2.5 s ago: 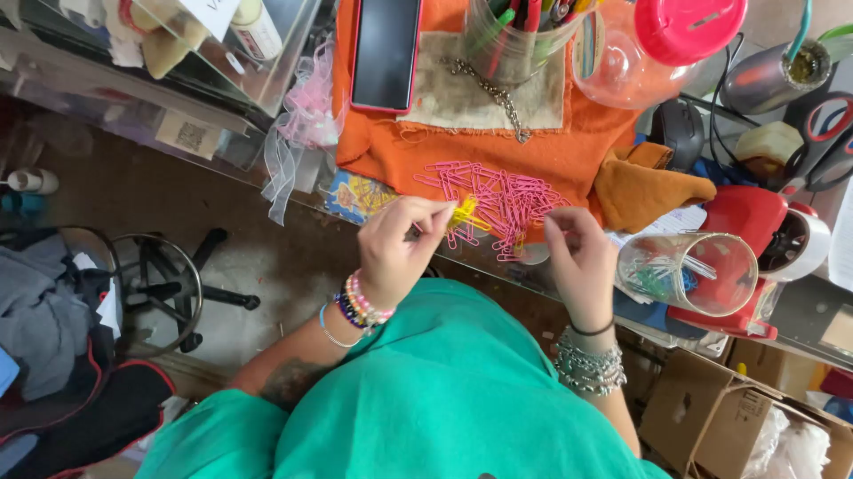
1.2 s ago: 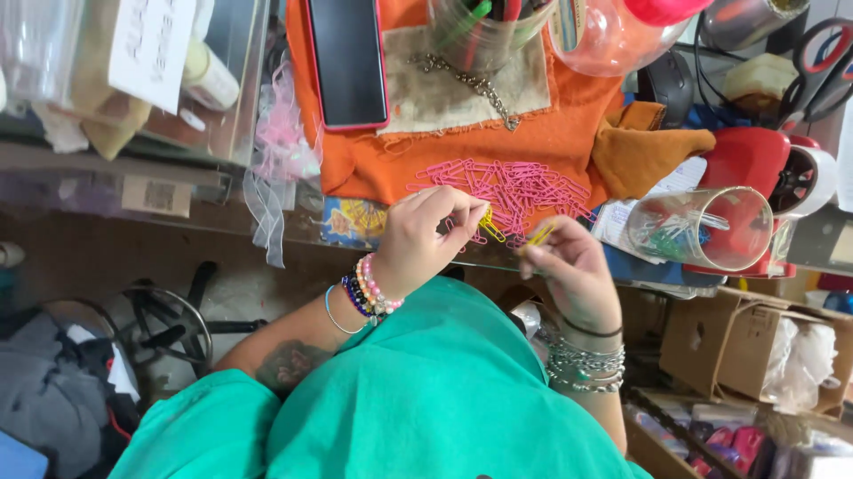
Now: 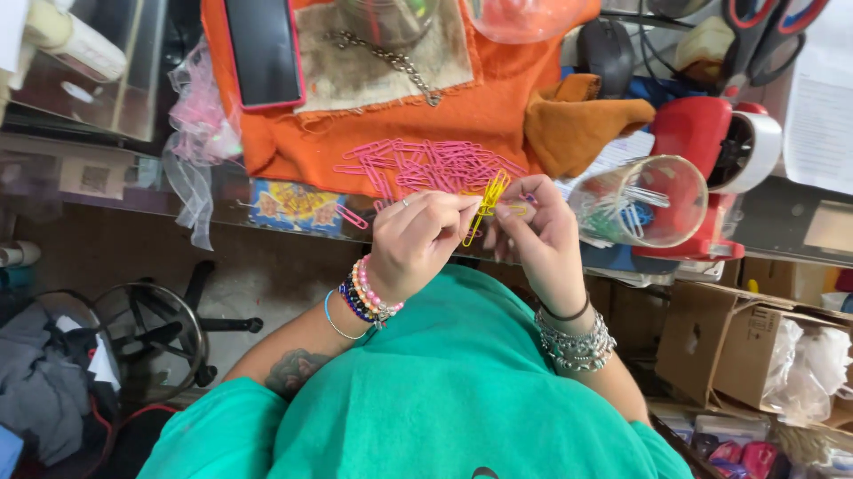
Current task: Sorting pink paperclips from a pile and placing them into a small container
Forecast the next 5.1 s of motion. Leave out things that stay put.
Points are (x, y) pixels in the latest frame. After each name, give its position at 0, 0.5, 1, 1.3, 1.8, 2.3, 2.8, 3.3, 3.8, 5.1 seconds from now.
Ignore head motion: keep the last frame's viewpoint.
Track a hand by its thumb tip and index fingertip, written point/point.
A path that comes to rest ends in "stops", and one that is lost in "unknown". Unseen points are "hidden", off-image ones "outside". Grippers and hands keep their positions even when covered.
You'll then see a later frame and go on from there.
bunch of yellow paperclips: (489, 201) (654, 222) (638, 222) (631, 221) stops
left hand: (479, 201)/(455, 236) (714, 204)/(708, 223) (724, 196)/(738, 215) (585, 139)/(585, 133) (345, 168)/(340, 154) (438, 180)/(436, 176) (460, 166)/(454, 165) (405, 156)/(406, 165) (440, 161)/(431, 154) (471, 241)/(483, 236)
right hand: (500, 207)/(503, 196) (757, 316)/(732, 300) (762, 298)/(741, 287) (743, 276)/(718, 266) (522, 212)/(528, 186) (480, 215)/(493, 210) (515, 194)/(517, 188) (489, 197)/(497, 192) (483, 197)/(498, 190) (487, 243)/(506, 226)

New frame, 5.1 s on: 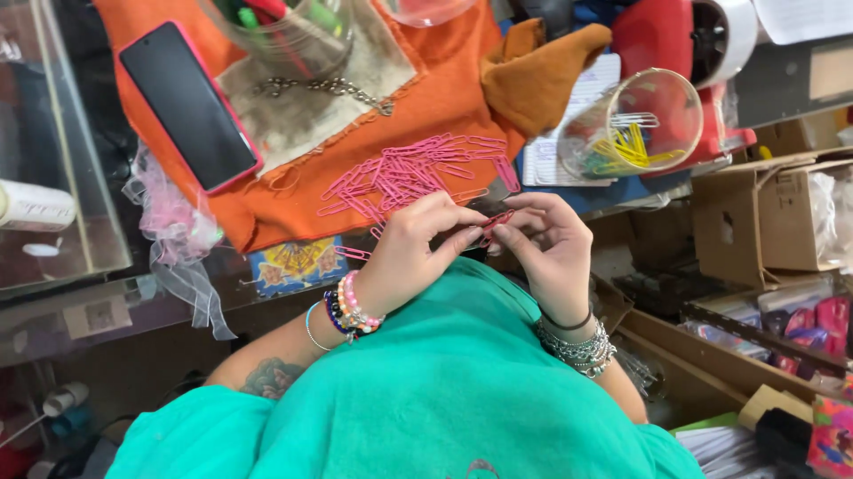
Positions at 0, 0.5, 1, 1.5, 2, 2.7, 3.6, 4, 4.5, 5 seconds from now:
red paperclip: (497, 221) (558, 207) (706, 182) (733, 150) (720, 124) (503, 150) hidden hidden hidden hidden
bunch of red paperclips: hidden hidden hidden (611, 118) (688, 84) (478, 170) (428, 192) (427, 190) (431, 189) (424, 195)
left hand: (477, 230)/(487, 221) (547, 212)/(556, 206) (628, 97)/(598, 109) (593, 120)/(591, 116) (687, 81)/(693, 68) (473, 162)/(486, 135) (388, 203)/(399, 181) (380, 203)/(401, 191) (387, 210)/(407, 190) (402, 199)/(415, 183)
right hand: (493, 225)/(506, 201) (571, 215)/(568, 203) (731, 186)/(731, 183) (763, 146)/(755, 145) (755, 113)/(745, 106) (513, 160)/(523, 150) (468, 170)/(464, 161) (463, 170)/(463, 165) (461, 169)/(460, 167) (451, 177)/(456, 176)

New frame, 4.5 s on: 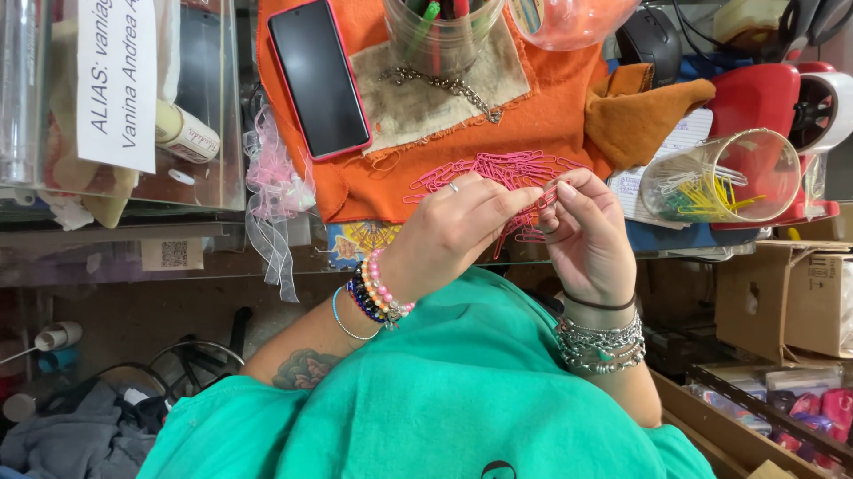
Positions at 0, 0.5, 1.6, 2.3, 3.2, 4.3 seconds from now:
bunch of red paperclips: (541, 200) (529, 205) (845, 155) hidden hidden hidden
small bunch of pink paperclips: hidden hidden hidden hidden (428, 224) (504, 214)
single pink paperclip: hidden hidden hidden hidden (530, 233) (537, 208)
left hand: (507, 210)/(539, 195) (521, 203)/(542, 190) (839, 145)/outside (432, 187)/(427, 193) (425, 228)/(422, 225) (496, 206)/(510, 209)
right hand: (564, 188)/(560, 186) (548, 194)/(550, 194) (680, 263)/(667, 269) (573, 219)/(578, 207) (536, 235)/(549, 226) (546, 213)/(546, 213)

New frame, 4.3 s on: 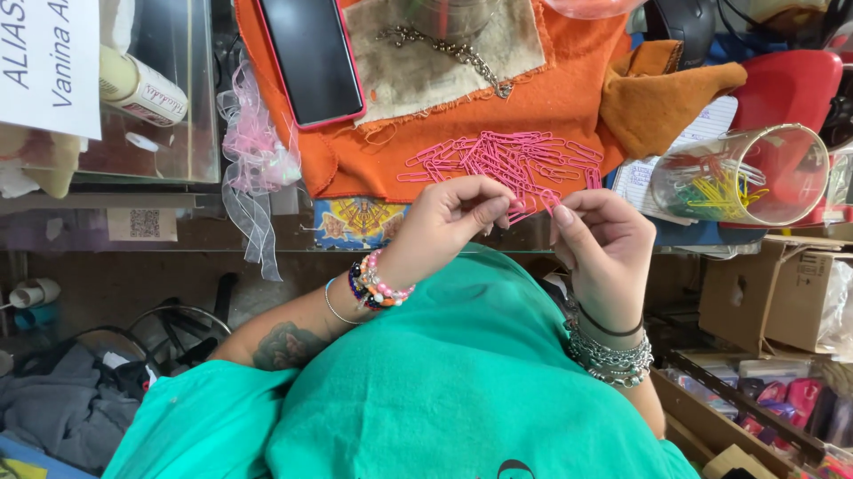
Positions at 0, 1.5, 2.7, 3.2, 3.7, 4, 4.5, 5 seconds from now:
small bunch of pink paperclips: (513, 206) (525, 220) (497, 219) (494, 204) (510, 231) (493, 227) (444, 190) (450, 189)
single pink paperclip: (549, 201) (532, 220) hidden hidden hidden hidden hidden hidden
left hand: (506, 197)/(520, 201) (519, 215)/(523, 225) (497, 213)/(501, 227) (488, 200)/(505, 202) (504, 232)/(513, 223) (485, 222)/(497, 236) (432, 180)/(449, 183) (440, 196)/(447, 192)
right hand: (558, 207)/(557, 207) (542, 217)/(537, 219) (516, 210)/(520, 201) (535, 207)/(534, 208) (514, 224)/(512, 231) (486, 224)/(487, 228) (469, 239)/(480, 231) (488, 234)/(482, 226)

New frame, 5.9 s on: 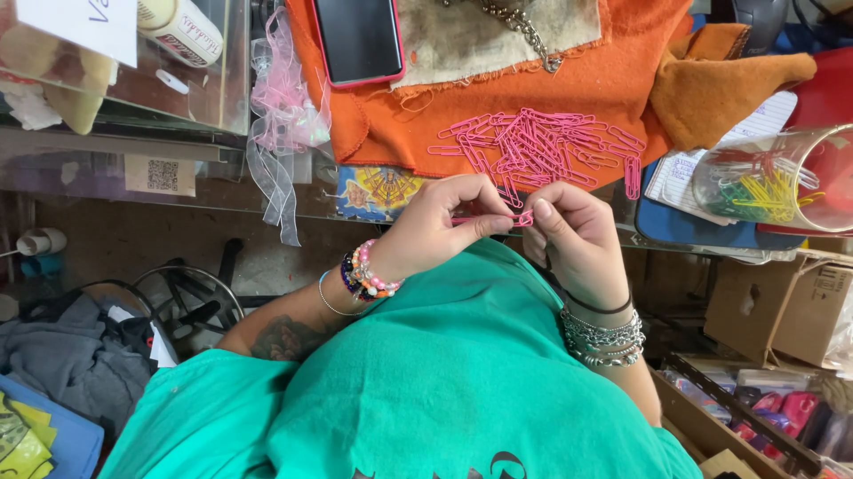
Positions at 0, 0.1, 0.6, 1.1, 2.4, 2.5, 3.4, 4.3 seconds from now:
small bunch of pink paperclips: (513, 220) (520, 221) (516, 220) (494, 179) (525, 215) (521, 215) (503, 203) (453, 166)
left hand: (515, 223)/(510, 215) (517, 224)/(515, 214) (519, 215)/(519, 212) (492, 170)/(498, 175) (516, 214)/(545, 210) (512, 214)/(544, 210) (498, 194)/(506, 208) (457, 170)/(470, 166)
right hand: (538, 202)/(524, 213) (534, 204)/(522, 217) (512, 199)/(512, 208) (514, 202)/(530, 194) (548, 201)/(537, 200) (543, 200)/(532, 198) (508, 196)/(507, 188) (502, 175)/(508, 175)

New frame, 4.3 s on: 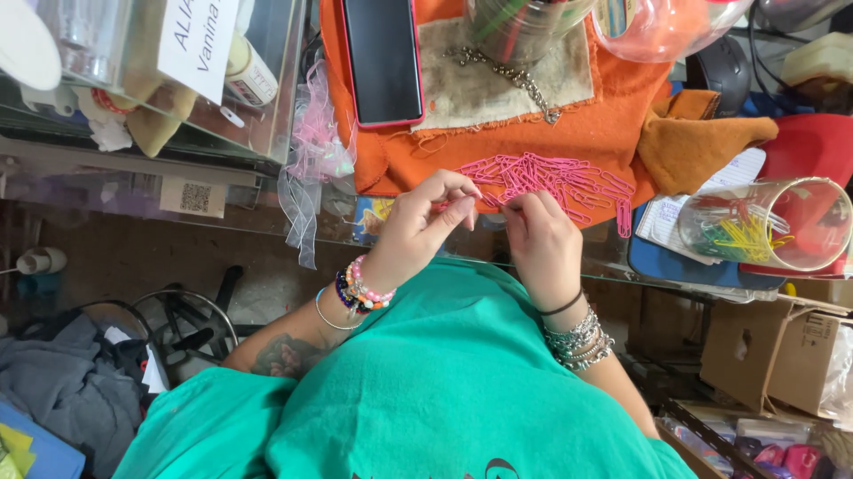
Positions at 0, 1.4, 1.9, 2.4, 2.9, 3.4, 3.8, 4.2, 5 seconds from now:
small bunch of pink paperclips: (467, 198) (492, 249) (489, 226) (515, 247) (488, 241) (419, 233) (403, 223) (391, 215) (507, 220)
left hand: (470, 201)/(481, 199) (485, 233)/(493, 251) (486, 213)/(495, 231) (515, 228)/(514, 240) (483, 249)/(481, 234) (437, 243)/(447, 225) (396, 224)/(410, 239) (378, 216)/(388, 240) (502, 206)/(506, 228)
right hand: (506, 211)/(512, 211) (501, 254)/(504, 250) (522, 215)/(521, 211) (537, 233)/(546, 227) (484, 247)/(490, 245) (433, 228)/(435, 234) (419, 222)/(415, 222) (460, 171)/(468, 164) (560, 190)/(566, 186)

